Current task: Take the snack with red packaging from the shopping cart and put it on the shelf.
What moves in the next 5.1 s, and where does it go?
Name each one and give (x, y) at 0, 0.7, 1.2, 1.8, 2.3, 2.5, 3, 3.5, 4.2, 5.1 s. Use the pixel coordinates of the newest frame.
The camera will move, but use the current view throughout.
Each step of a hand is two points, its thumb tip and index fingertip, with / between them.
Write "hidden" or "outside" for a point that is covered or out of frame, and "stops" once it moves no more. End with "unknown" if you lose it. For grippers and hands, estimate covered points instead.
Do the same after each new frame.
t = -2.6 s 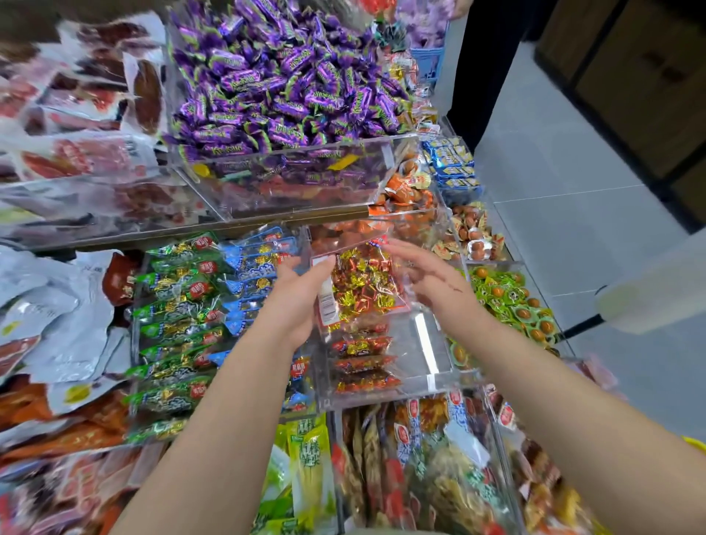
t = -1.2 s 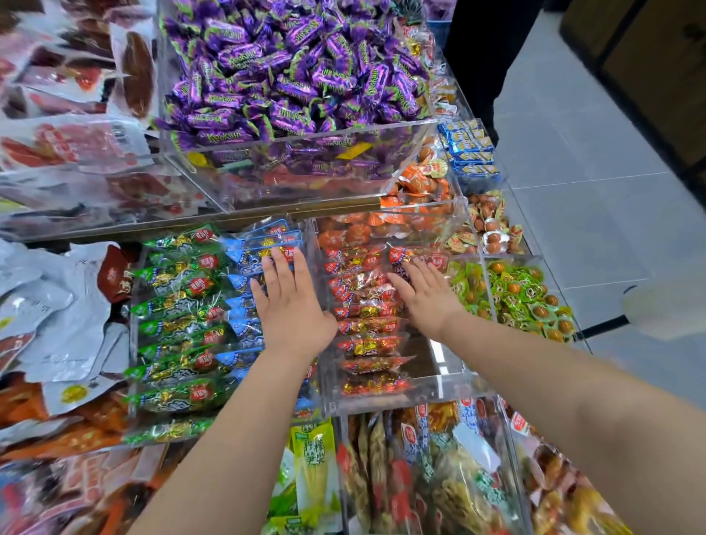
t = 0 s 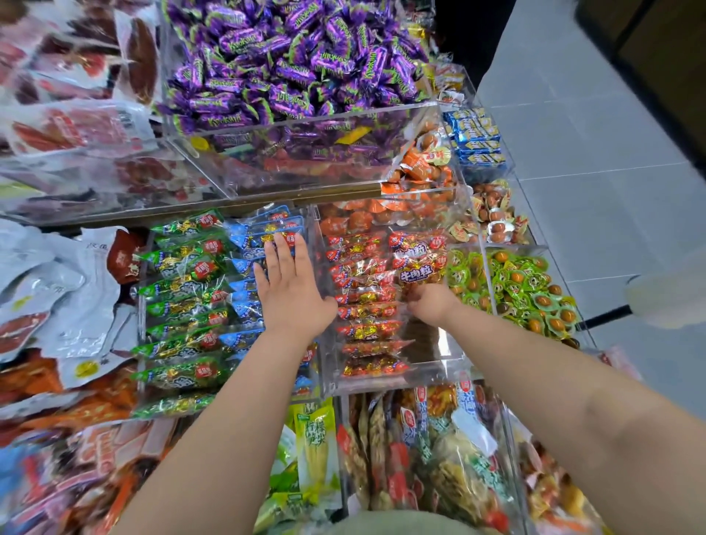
left hand: (329, 291)/(291, 233) (418, 495)/(421, 515) outside outside outside/(703, 512) (691, 491)/(676, 481) (643, 451)/(622, 448) (657, 457)/(642, 455) outside outside
right hand: (410, 301)/(412, 303) outside outside outside outside outside outside outside outside outside

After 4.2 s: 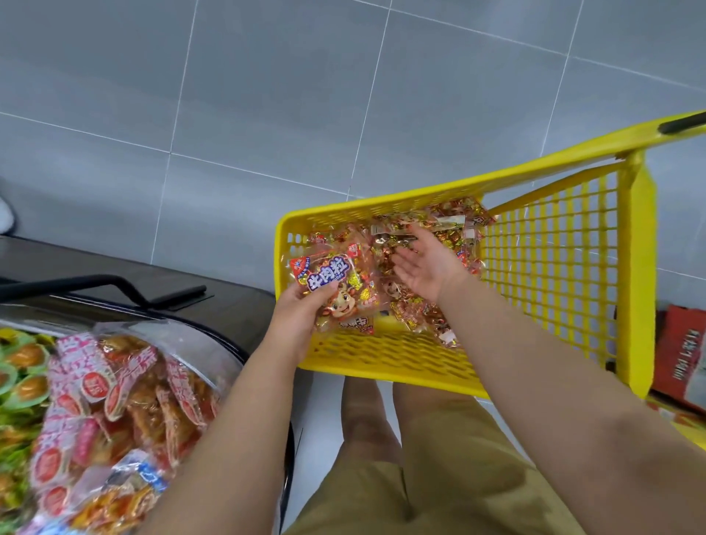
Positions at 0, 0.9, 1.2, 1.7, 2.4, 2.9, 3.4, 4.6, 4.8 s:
red snack packet: hidden (367, 298) (350, 304) (344, 315) (264, 356) outside outside outside outside
red snack packet: hidden (404, 242) (401, 251) (414, 257) (355, 349) (287, 479) outside outside outside
left hand: (337, 284)/(332, 274) (375, 300)/(356, 277) (354, 301)/(337, 287) (350, 310)/(332, 295) (271, 322)/(287, 296) outside/(207, 503) outside outside outside
right hand: (409, 222)/(407, 236) (383, 288)/(385, 286) (401, 248)/(426, 244) (411, 260)/(427, 259) (374, 370)/(365, 321) (318, 479)/(300, 393) outside outside outside

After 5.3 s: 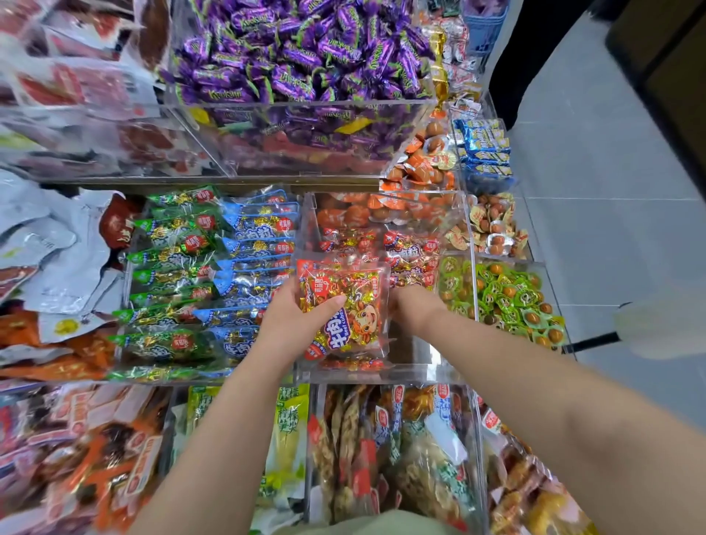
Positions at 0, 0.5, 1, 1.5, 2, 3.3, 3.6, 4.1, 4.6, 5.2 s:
red snack packet: hidden hidden hidden (329, 292) (339, 298) (387, 300) (410, 302) (410, 301) (407, 293) (412, 316)
red snack packet: (343, 309) (344, 316) (355, 330) (405, 284) (406, 296) (410, 261) (410, 261) (410, 261) hidden hidden
red snack packet: (413, 274) (412, 289) (411, 270) hidden hidden hidden hidden hidden hidden hidden
left hand: (344, 293)/(323, 275) (348, 299)/(323, 282) (363, 312)/(338, 296) (346, 291)/(321, 275) (344, 295)/(328, 289) (379, 312)/(368, 285) (383, 370)/(363, 279) (370, 367)/(363, 291) (369, 352)/(363, 290) (393, 344)/(384, 312)
right hand: (401, 308)/(389, 302) (407, 272)/(397, 279) (360, 351)/(363, 298) (400, 295)/(423, 264) (423, 310)/(438, 267) (389, 316)/(382, 272) (424, 297)/(411, 285) (413, 323)/(400, 285) (411, 307)/(395, 254) (415, 316)/(411, 308)

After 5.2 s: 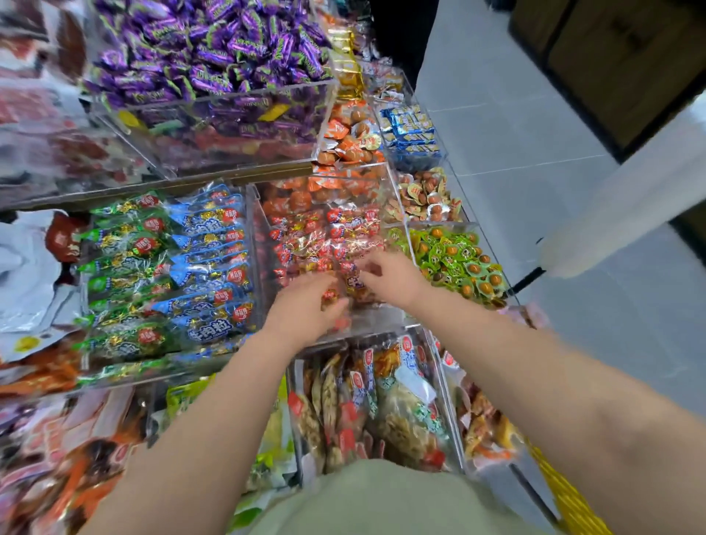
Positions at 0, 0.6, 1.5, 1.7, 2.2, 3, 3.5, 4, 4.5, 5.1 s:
red snack packet: hidden hidden (586, 455) (586, 455) (586, 455) (586, 455) (595, 452) (626, 426) (590, 410) hidden
red snack packet: hidden hidden (597, 427) (597, 427) (597, 427) (597, 427) (597, 427) (598, 427) (599, 427) (630, 438)
left hand: (347, 301)/(336, 277) (359, 478)/(359, 491) outside outside (605, 468)/(605, 477) (564, 404)/(548, 404) (564, 403)/(550, 406) (630, 424)/(623, 414) (596, 408)/(592, 397) (652, 440)/(621, 423)
right hand: (362, 274)/(359, 269) outside outside outside outside (599, 478)/(598, 483) (596, 464)/(613, 468) (656, 438)/(628, 434) (616, 434)/(611, 439) (633, 450)/(629, 455)

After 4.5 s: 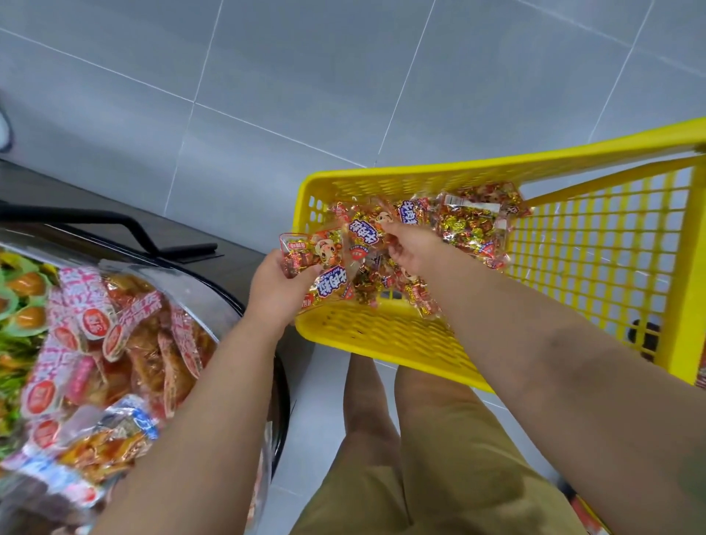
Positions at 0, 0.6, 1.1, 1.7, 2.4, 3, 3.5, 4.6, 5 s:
red snack packet: (364, 234) (367, 258) (378, 257) (364, 257) (241, 457) outside outside outside outside
red snack packet: (472, 226) (472, 226) (461, 226) (448, 238) (358, 419) outside outside outside outside
left hand: (317, 260)/(308, 248) (374, 252)/(354, 239) (380, 254)/(365, 250) (366, 259)/(356, 246) (256, 457)/(236, 440) outside outside outside outside
right hand: (379, 227)/(383, 232) (374, 277)/(378, 279) (466, 226)/(492, 229) (449, 248)/(465, 224) (328, 527)/(329, 307) outside outside outside outside

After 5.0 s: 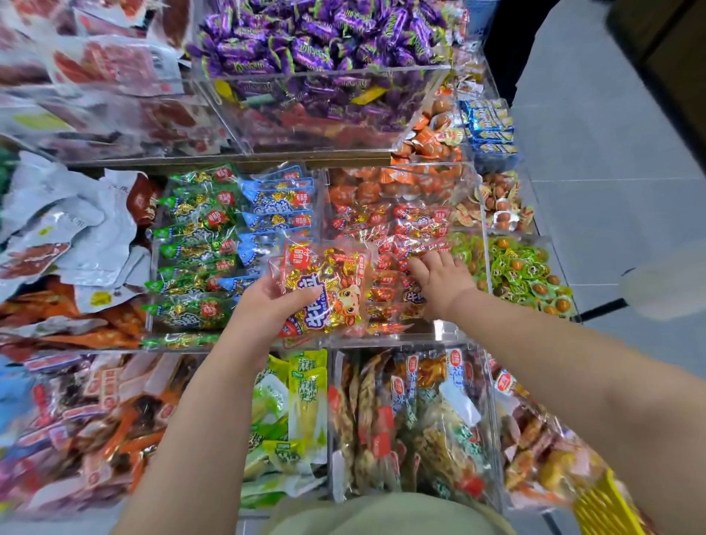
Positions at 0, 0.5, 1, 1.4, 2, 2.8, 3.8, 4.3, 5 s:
red snack packet: hidden hidden (338, 303) (330, 309) (332, 306) (334, 307) (434, 274) (421, 289) (426, 295)
red snack packet: (323, 290) (373, 311) (432, 279) (417, 292) (424, 282) (428, 293) hidden hidden hidden
left hand: (324, 292)/(313, 277) (379, 311)/(366, 295) (319, 270)/(332, 280) (313, 275)/(323, 284) (312, 271)/(320, 283) (312, 271)/(323, 281) (344, 266)/(323, 241) (333, 294)/(296, 233) (335, 296)/(297, 234)
right hand: (426, 307)/(412, 261) (379, 326)/(375, 249) (461, 284)/(480, 238) (440, 299)/(433, 271) (441, 303)/(426, 281) (424, 315)/(430, 326) (440, 280)/(460, 257) (433, 293)/(437, 229) (444, 306)/(439, 298)

